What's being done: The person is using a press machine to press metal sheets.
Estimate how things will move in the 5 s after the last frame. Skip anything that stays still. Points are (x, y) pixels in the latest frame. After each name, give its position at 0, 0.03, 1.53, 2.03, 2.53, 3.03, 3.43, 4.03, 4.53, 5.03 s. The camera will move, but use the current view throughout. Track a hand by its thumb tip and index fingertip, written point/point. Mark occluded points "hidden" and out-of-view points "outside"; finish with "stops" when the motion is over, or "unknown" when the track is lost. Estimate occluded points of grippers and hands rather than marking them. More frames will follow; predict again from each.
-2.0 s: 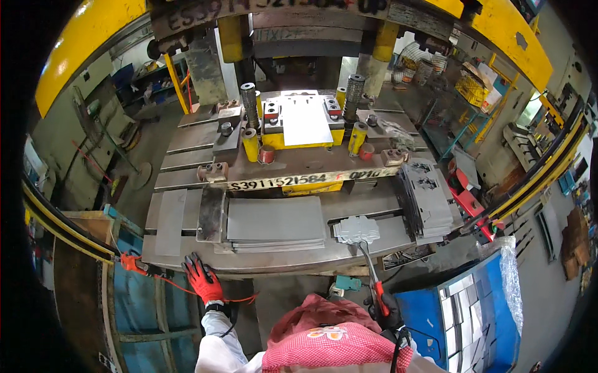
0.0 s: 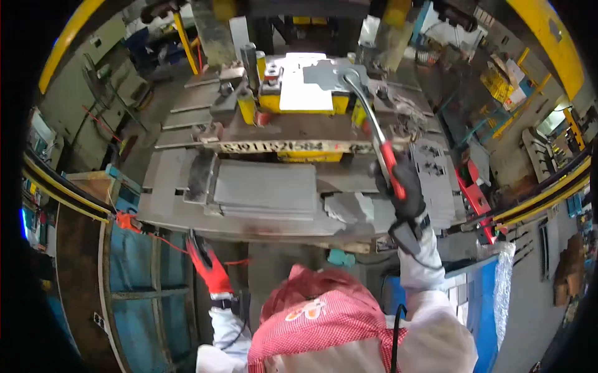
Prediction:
red-handled magnetic pickup tool: (381, 140) (391, 158) (354, 238) (351, 121) (350, 113) (357, 114) (372, 233) (376, 271) (375, 270) (371, 274)
metal sheet with cutouts: (301, 86) (301, 86) (303, 196) (317, 103) (312, 99) (313, 100) (317, 98) (317, 96) (317, 95) (317, 114)
stamped metal blank: (335, 76) (347, 91) (353, 207) stops
left hand: (211, 248)/(194, 235) (213, 243)/(196, 229) (269, 140)/(281, 132) (272, 133)/(303, 136) (303, 125)/(325, 125) (302, 126)/(324, 126) (307, 123)/(328, 125) (307, 121)/(329, 122) (304, 120)/(328, 122) (309, 122)/(326, 121)
right hand: (396, 164)/(384, 144) (406, 188)/(390, 166) (368, 260)/(359, 231) (366, 131)/(355, 126) (362, 122)/(349, 119) (364, 134)/(356, 122) (377, 256)/(369, 241) (376, 294)/(373, 284) (375, 290)/(371, 280) (371, 295)/(363, 287)

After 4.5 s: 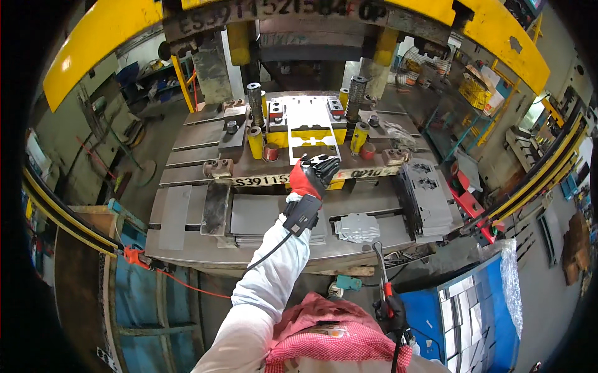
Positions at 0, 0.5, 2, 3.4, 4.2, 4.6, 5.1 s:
red-handled magnetic pickup tool: (386, 281) (383, 285) (403, 215) (357, 244) (370, 203) (358, 193) (359, 188)
metal sheet with cutouts: (311, 131) (313, 148) (297, 154) (428, 193) stops
plain rectangular metal sheet: (264, 215) (264, 215) (264, 215) (276, 223) (317, 139) (310, 133) (309, 131)
stamped metal blank: hidden hidden (365, 167) (356, 226) stops
left hand: (304, 155)/(325, 154) (310, 156)/(323, 153) (280, 195)/(279, 181) (300, 250)/(303, 240) (295, 156)/(300, 160) (290, 156)/(294, 151) (301, 162)/(302, 159)
right hand: (390, 298)/(384, 291) (387, 303)/(378, 298) (413, 236)/(400, 221) (372, 258)/(362, 244) (387, 222)/(371, 209) (379, 205)/(361, 199) (382, 200)/(365, 199)

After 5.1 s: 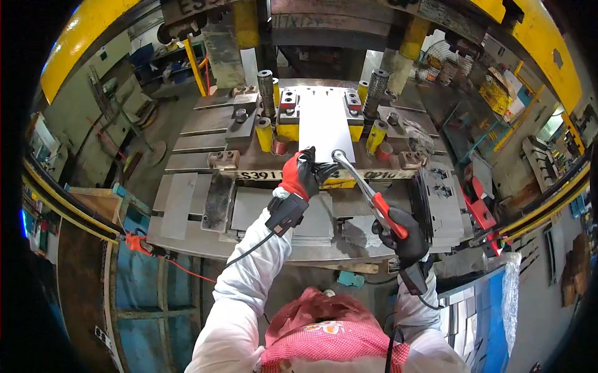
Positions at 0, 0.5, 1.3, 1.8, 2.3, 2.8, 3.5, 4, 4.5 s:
red-handled magnetic pickup tool: (373, 195) (380, 195) (374, 193) (374, 195) (380, 196) (358, 131) (404, 254) (394, 272) (403, 264)
plain rectangular metal sheet: (325, 126) (333, 126) (324, 126) (326, 143) (336, 126) (319, 127) (328, 125) (323, 113) (329, 112)
stamped metal blank: hidden hidden hidden hidden hidden hidden (389, 205) (366, 233) (367, 230)
left hand: (314, 157)/(316, 154) (327, 156)/(328, 152) (320, 155)/(317, 152) (316, 152)/(320, 150) (334, 157)/(328, 152) (316, 154)/(315, 151) (312, 148)/(318, 147) (305, 128)/(308, 130) (239, 199)/(231, 189)
right hand: (397, 211)/(378, 207) (402, 209)/(384, 206) (395, 209)/(376, 204) (396, 210)/(378, 205) (402, 212)/(384, 202) (378, 143)/(365, 141) (416, 272)/(402, 264) (405, 290)/(393, 290) (410, 286)/(398, 280)

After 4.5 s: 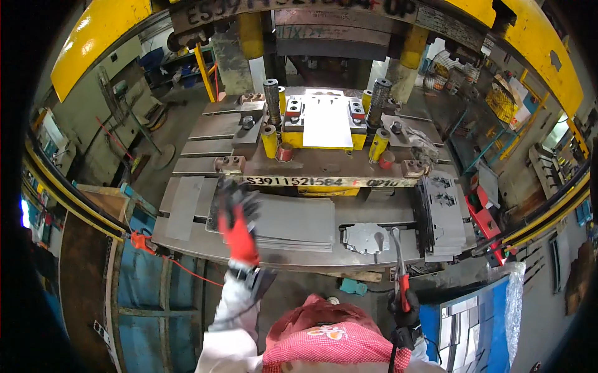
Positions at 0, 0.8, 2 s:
red-handled magnetic pickup tool: (402, 270) (393, 291) (386, 291)
left hand: (236, 206)/(229, 196) (212, 263)/(203, 247) (212, 263)/(203, 247)
right hand: (409, 292)/(397, 286) (398, 309)/(385, 306) (389, 311)/(377, 304)

